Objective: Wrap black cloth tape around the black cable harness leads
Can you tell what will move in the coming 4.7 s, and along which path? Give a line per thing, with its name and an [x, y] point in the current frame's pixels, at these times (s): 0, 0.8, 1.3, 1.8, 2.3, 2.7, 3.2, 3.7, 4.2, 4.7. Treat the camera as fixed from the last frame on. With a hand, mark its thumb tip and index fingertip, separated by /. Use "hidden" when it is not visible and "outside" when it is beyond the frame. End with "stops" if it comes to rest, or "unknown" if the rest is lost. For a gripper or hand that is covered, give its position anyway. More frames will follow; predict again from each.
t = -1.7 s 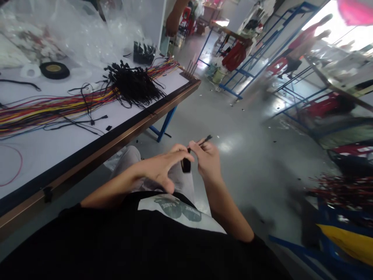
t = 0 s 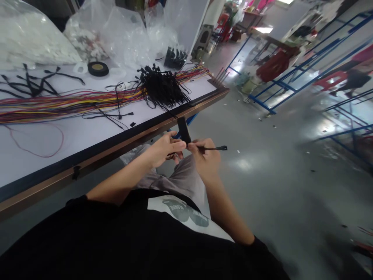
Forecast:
black cloth tape roll: [184, 131] [176, 141] [164, 133] [171, 151] [171, 130] [166, 135] [178, 150] [174, 131] [165, 135] [181, 149]
black cable lead with connector: [203, 149] [194, 141] [194, 142] [192, 144] [199, 152] [198, 152] [202, 149] [201, 146] [195, 151] [208, 142]
left hand: [188, 144]/[183, 139] [176, 145]/[174, 146] [173, 136]/[174, 142] [175, 147]/[175, 147] [172, 136]/[168, 131] [169, 139]/[178, 141] [179, 153]/[175, 146] [172, 146]/[172, 143] [175, 139]/[172, 139] [181, 161]/[182, 146]
right hand: [190, 143]/[193, 147] [179, 140]/[182, 143] [181, 138]/[184, 143] [180, 142]/[182, 147] [181, 142]/[182, 145] [180, 144]/[181, 150] [184, 142]/[186, 149] [181, 139]/[183, 145] [177, 144]/[180, 150] [186, 137]/[190, 145]

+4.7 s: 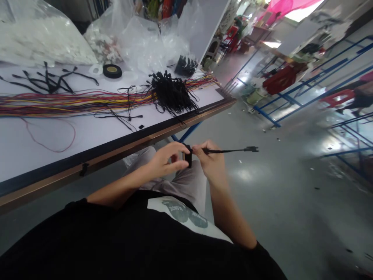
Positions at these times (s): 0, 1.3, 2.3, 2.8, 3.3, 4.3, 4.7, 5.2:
black cloth tape roll: [188, 156] [181, 155] [174, 120] [161, 120] [162, 119] [157, 123] [167, 131] [169, 136]
black cable lead with connector: [216, 151] [186, 135] [146, 129] [20, 62] hidden hidden hidden hidden
black cable lead with connector: [121, 119] [121, 119] [121, 119] [121, 119] [121, 119] [146, 135] [146, 146] [149, 138]
left hand: [187, 167]/[189, 152] [175, 152]/[178, 152] [154, 146]/[151, 152] [50, 86]/[45, 99] unknown
right hand: [193, 144]/[196, 152] [178, 155]/[174, 148] [172, 123]/[170, 113] [159, 125]/[156, 118] [158, 125]/[156, 118] [159, 121]/[155, 116] [171, 131]/[168, 119] [165, 139]/[165, 132]

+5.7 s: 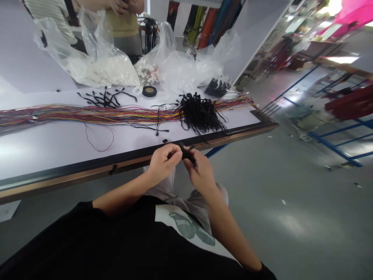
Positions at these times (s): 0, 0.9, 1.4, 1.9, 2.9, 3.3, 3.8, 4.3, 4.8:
black cloth tape roll: [189, 156] [190, 159] [184, 143] [178, 174] [181, 148] [182, 140] [175, 152] [189, 140] [179, 155]
black cable lead with connector: [171, 155] [173, 154] [176, 166] [196, 159] [197, 153] [189, 152] [200, 153] [195, 154] [206, 155]
left hand: [180, 153]/[179, 158] [181, 150]/[180, 155] [189, 161]/[182, 159] [186, 162]/[185, 159] unknown
right hand: [185, 158]/[181, 149] [185, 159]/[184, 151] [186, 157]/[183, 150] [196, 159]/[189, 156] [198, 145]/[196, 156] [190, 149]/[192, 154] [197, 147]/[198, 155] [192, 152]/[192, 155] [199, 149]/[201, 157]

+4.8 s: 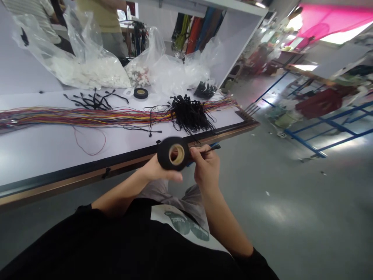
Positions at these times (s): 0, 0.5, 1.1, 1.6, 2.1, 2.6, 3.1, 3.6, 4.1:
black cloth tape roll: [174, 153] [182, 142] [185, 178] [186, 146] [175, 144] [187, 144] [175, 144] [191, 165] [186, 139]
black cable lead with connector: [198, 152] [195, 153] [206, 149] [202, 152] [205, 155] [210, 155] [211, 166] [217, 157] [221, 163]
left hand: [179, 175]/[182, 152] [182, 156]/[182, 158] [180, 203]/[193, 157] [183, 154]/[184, 159] [179, 148]/[184, 152] [184, 158]/[182, 158] [184, 149]/[186, 152] [193, 172]/[188, 159] [189, 155]/[183, 148]
right hand: [191, 148]/[194, 155] [186, 151]/[188, 154] [198, 144]/[202, 151] [188, 150]/[192, 152] [193, 149]/[197, 157] [194, 152]/[197, 158] [188, 154]/[190, 161] [194, 151]/[198, 158] [194, 151]/[196, 157]

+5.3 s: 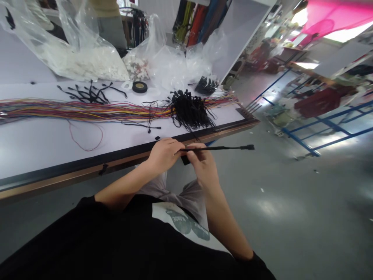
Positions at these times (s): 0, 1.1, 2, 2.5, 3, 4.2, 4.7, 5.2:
black cloth tape roll: [186, 157] [181, 143] [175, 130] [182, 128] [180, 130] [182, 143] [182, 146] [177, 131]
black cable lead with connector: [210, 149] [161, 135] [153, 135] [157, 140] hidden hidden hidden hidden
black cable lead with connector: [150, 117] [150, 117] [150, 117] [150, 117] [150, 117] [168, 146] [168, 145] [164, 162]
left hand: [183, 150]/[183, 154] [169, 156]/[166, 161] [158, 154]/[149, 161] [152, 144]/[146, 149] unknown
right hand: [187, 151]/[188, 150] [173, 151]/[167, 143] [174, 131]/[174, 124] [161, 126]/[167, 139] [175, 136]/[176, 128] [180, 144]/[179, 139] [179, 148]/[176, 141] [181, 144]/[175, 141]

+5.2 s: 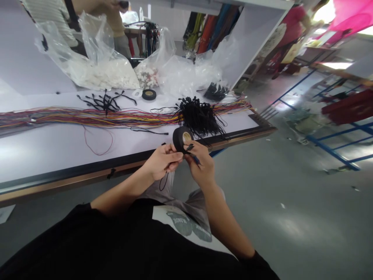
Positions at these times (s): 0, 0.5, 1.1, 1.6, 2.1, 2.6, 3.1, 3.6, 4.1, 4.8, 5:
black cloth tape roll: [183, 139] [175, 141] [190, 159] [195, 173] [192, 160] [191, 157] [182, 141] [179, 166] [171, 142] [175, 154] [177, 164]
black cable lead with connector: [169, 170] [173, 171] [174, 152] [171, 141] [176, 151] [176, 152] [176, 167] [179, 157] [179, 156] [179, 155] [181, 158]
left hand: [185, 154]/[176, 153] [191, 158]/[187, 155] [185, 152]/[184, 151] [174, 146]/[174, 149] [182, 155]/[184, 151] [186, 153]/[181, 155] [185, 159]/[180, 159] [178, 161]/[176, 157] [179, 156]/[174, 153] [179, 158]/[175, 156] [177, 156]/[177, 161]
right hand: [187, 153]/[181, 149] [187, 157]/[185, 155] [188, 159]/[189, 146] [193, 163]/[188, 154] [188, 162]/[189, 154] [189, 162]/[188, 149] [185, 162]/[181, 155] [181, 156]/[179, 159] [181, 153]/[181, 155] [183, 152]/[184, 157] [178, 154]/[182, 158]

